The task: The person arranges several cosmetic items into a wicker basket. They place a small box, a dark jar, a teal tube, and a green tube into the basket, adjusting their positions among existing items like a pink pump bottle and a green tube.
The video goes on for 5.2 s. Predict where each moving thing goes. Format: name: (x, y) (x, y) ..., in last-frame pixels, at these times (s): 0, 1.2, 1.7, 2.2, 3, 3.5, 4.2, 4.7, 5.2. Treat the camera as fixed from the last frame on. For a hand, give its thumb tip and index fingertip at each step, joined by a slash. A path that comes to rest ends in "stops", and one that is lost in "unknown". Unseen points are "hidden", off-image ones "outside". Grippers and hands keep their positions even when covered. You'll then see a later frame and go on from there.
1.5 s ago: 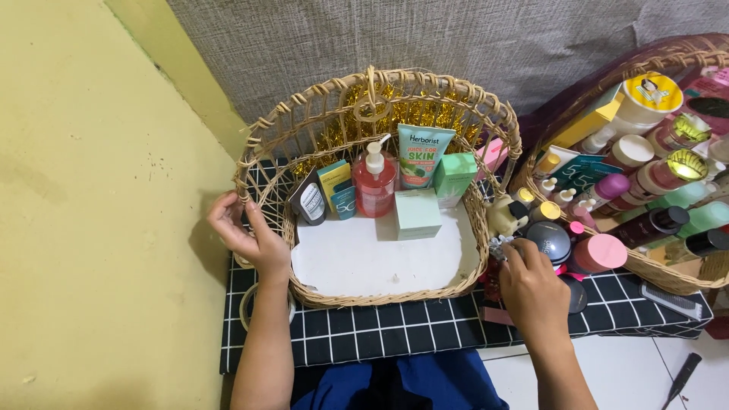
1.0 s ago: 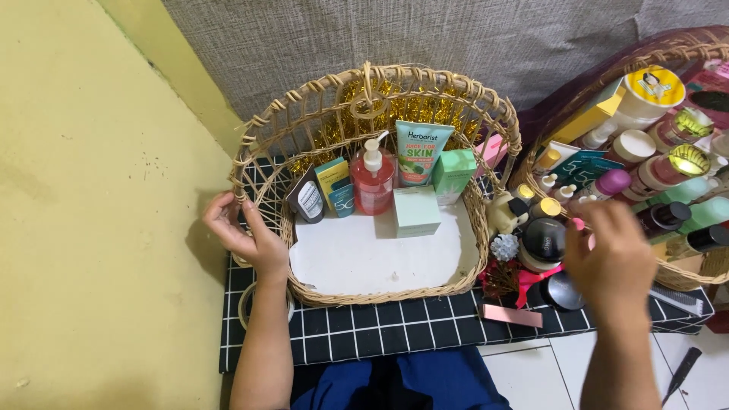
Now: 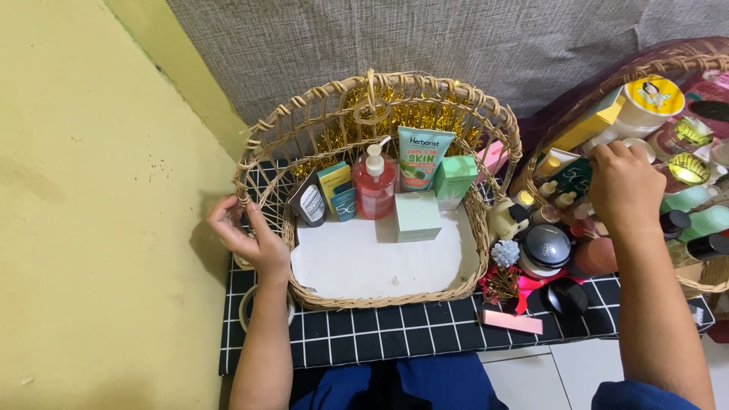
teal SPF 50 tube with white cap: (576, 173) (555, 179) (386, 219) (362, 223) (366, 216) (370, 214) (378, 208) (377, 209) (349, 224)
left hand: (248, 205)/(235, 200) (250, 230)/(247, 237) (332, 227)/(327, 222) (358, 238)/(346, 206) (368, 260)/(364, 219) (371, 258)/(366, 217) (367, 249)/(366, 217) (365, 258)/(360, 213) (346, 224)/(345, 210)
right hand: (601, 160)/(602, 165) (616, 153)/(612, 153) (396, 193)/(388, 191) (369, 201)/(362, 197) (372, 203)/(374, 180) (379, 193)/(380, 181) (389, 186)/(389, 174) (393, 188)/(394, 175) (355, 219)/(353, 205)

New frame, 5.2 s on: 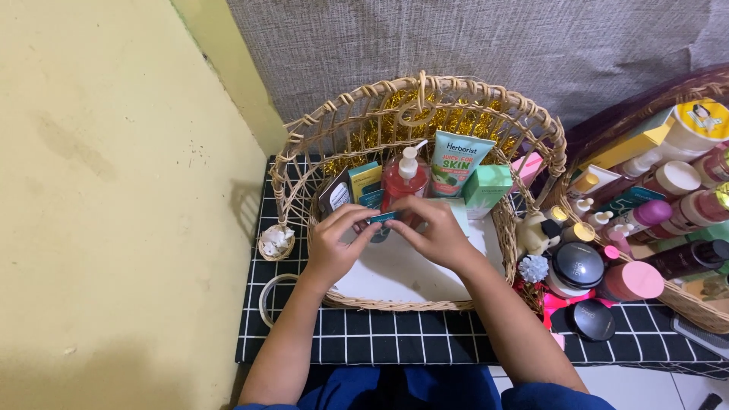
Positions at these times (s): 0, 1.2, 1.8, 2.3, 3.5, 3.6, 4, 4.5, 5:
left hand: (377, 225)/(378, 211) (367, 211)/(368, 205) (366, 209)/(368, 203) (368, 214)/(366, 204) (369, 218)/(366, 206) (369, 218)/(366, 206) (373, 220)/(366, 208) (370, 216)/(367, 205) (370, 214)/(365, 204)
right hand: (387, 221)/(386, 207) (399, 209)/(390, 199) stops

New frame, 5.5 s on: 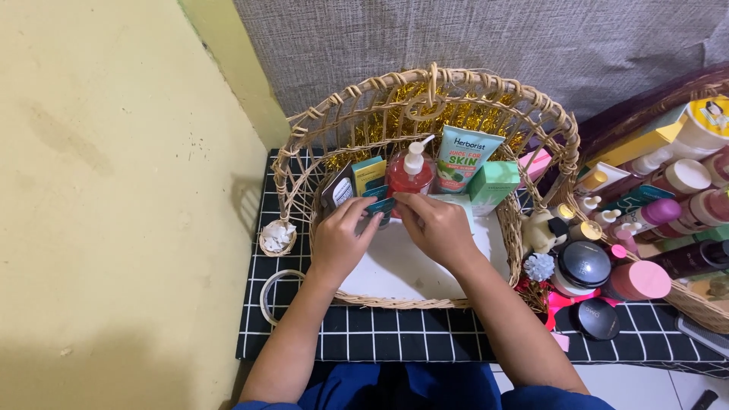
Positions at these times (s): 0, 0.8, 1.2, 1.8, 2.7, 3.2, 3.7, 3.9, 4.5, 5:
teal SPF 50 tube with white cap: (382, 211) (381, 217) (385, 225) (389, 228) (349, 212) stops
left hand: (380, 216)/(374, 201) (383, 221)/(378, 209) (389, 228)/(386, 228) (393, 235)/(391, 239) (353, 207)/(350, 210) (350, 205)/(344, 207) stops

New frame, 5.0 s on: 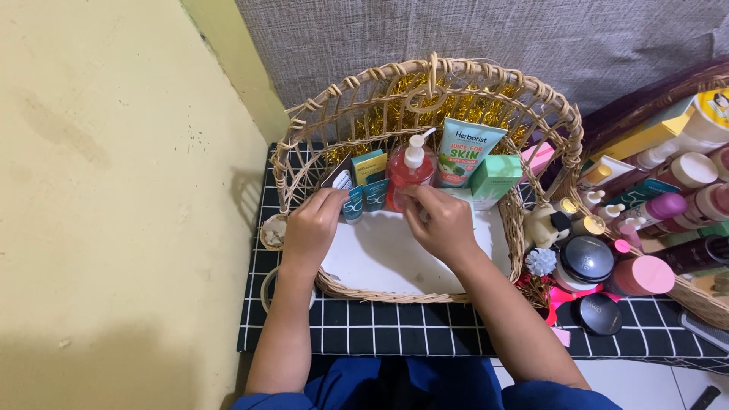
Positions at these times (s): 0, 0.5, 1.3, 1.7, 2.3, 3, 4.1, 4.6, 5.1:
left hand: (349, 200)/(348, 197) (346, 200)/(345, 196) (347, 202)/(345, 198) (347, 201)/(345, 199) (347, 202)/(345, 200) (346, 206)/(345, 202) (348, 202)/(347, 196) (346, 200)/(348, 196) (315, 196)/(312, 199)
right hand: (407, 199)/(403, 195) (408, 199)/(402, 196) (408, 198)/(403, 196) (408, 199)/(403, 196) (407, 198)/(403, 195) (408, 200)/(402, 196) (436, 186)/(426, 180) stops

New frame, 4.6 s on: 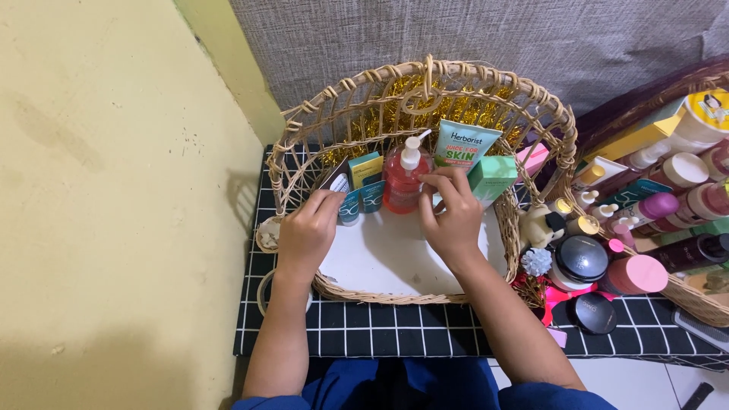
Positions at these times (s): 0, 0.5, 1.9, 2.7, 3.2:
slim pink box: (558, 337) (558, 337) (558, 337) (605, 354) (599, 344)
left hand: (342, 202)/(343, 198) (311, 198)/(307, 200) (350, 281)/(350, 273) (355, 283)/(355, 281) (356, 281)/(354, 280)
right hand: (429, 189)/(420, 183) (430, 188)/(421, 182) (433, 189)/(424, 182) (623, 157)/(609, 153) (700, 117)/(691, 113)

